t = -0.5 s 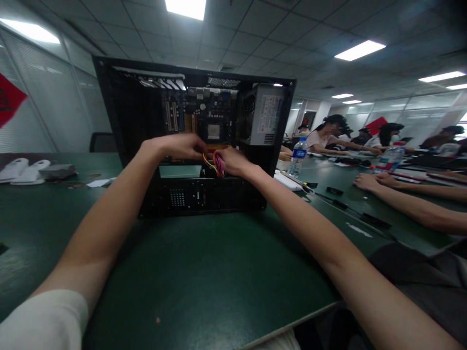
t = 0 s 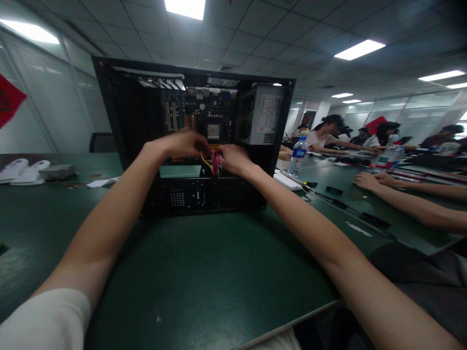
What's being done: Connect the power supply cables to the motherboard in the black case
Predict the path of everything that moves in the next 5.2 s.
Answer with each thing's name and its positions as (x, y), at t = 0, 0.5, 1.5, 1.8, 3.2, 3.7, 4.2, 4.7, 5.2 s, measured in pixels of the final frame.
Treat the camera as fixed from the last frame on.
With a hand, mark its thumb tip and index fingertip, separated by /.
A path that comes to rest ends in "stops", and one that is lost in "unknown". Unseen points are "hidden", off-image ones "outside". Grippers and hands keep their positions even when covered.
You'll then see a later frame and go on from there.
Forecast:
left hand: (205, 156)/(208, 153) (199, 151)/(199, 146) (223, 146)/(228, 148) (223, 145)/(235, 141) (207, 157)/(212, 161) (207, 162)/(211, 163) stops
right hand: (213, 153)/(217, 156) (217, 153)/(220, 155) (215, 153)/(217, 157) (214, 153)/(215, 155) (218, 162)/(225, 162) stops

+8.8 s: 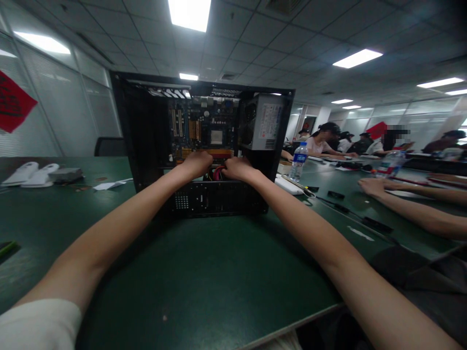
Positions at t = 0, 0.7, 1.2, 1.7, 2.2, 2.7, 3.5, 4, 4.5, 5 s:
right hand: (222, 170)/(227, 168) (222, 170)/(227, 168) (222, 170)/(227, 169) (222, 170)/(227, 169) (222, 170)/(227, 168) (222, 170)/(227, 169) (220, 167)/(219, 166) (217, 168)/(215, 165) stops

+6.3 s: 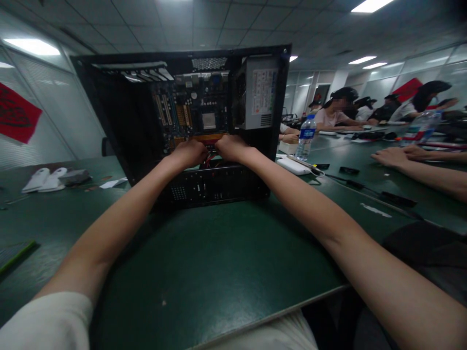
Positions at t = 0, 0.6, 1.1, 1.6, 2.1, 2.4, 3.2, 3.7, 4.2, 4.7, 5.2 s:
multicolored power cable bundle with black connector: (209, 156) (209, 156) (209, 156) (209, 156) (209, 156) (210, 151) (215, 157) (211, 150) (206, 141) (200, 131) (208, 143)
left hand: (206, 154)/(204, 157) (205, 154)/(205, 156) (206, 153)/(205, 155) (205, 153)/(205, 155) (205, 152)/(204, 155) (209, 153)/(212, 147) (211, 167)/(212, 167) (197, 172)/(198, 170) (198, 171)/(200, 169) (187, 131)/(194, 120) (201, 140)/(203, 134)
right hand: (219, 149)/(219, 150) (219, 150)/(219, 149) (221, 150)/(219, 150) (223, 151)/(219, 151) (223, 151)/(219, 149) (212, 144)/(210, 144) (212, 162)/(211, 170) (222, 172)/(228, 179) (218, 168)/(218, 170) (208, 140)/(206, 143) (213, 168)/(210, 162)

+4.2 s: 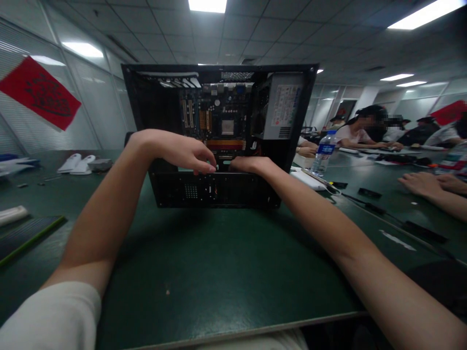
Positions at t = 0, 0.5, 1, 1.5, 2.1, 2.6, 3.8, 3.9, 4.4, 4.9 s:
multicolored power cable bundle with black connector: (224, 146) (220, 136) (227, 148) (248, 146) (255, 151) (253, 153) (255, 150) (255, 150) (253, 144) (255, 143)
left hand: (214, 172)/(215, 171) (209, 135)/(216, 125) (221, 145)/(222, 139) (234, 143)/(239, 126) (243, 138)/(257, 122) (242, 144)/(253, 133) (241, 150)/(248, 147) (240, 149)/(244, 148) (235, 139)/(240, 131) (238, 132)/(241, 124)
right hand: (231, 172)/(230, 174) (226, 145)/(223, 147) (229, 171)/(226, 166) (234, 126)/(246, 152) (240, 139)/(242, 143) (249, 138)/(242, 146) (244, 131)/(248, 136) (244, 129)/(247, 135) (249, 121)/(247, 129) (245, 121)/(243, 122)

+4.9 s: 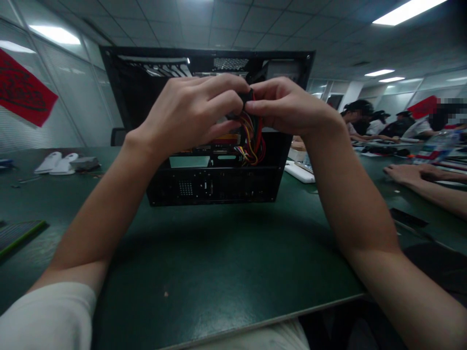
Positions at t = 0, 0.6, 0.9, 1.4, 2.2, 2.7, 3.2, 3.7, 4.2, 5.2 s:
multicolored power cable bundle with black connector: (252, 134) (246, 135) (243, 136) (244, 142) (235, 135) (236, 155) (234, 142) (231, 145) (226, 151) (219, 157)
left hand: (235, 123)/(237, 115) (236, 127)/(244, 97) (234, 130)/(234, 101) (235, 139)/(235, 98) (221, 131)/(229, 101) (222, 144)/(225, 129) (214, 127)/(219, 123) (214, 135)/(218, 127) (215, 142)/(218, 141) (212, 154)/(216, 155)
right hand: (242, 110)/(240, 112) (239, 118)/(240, 116) (232, 118)/(229, 113) (226, 130)/(219, 113) (227, 120)/(218, 106) (221, 140)/(210, 132) (225, 125)/(224, 126) unknown

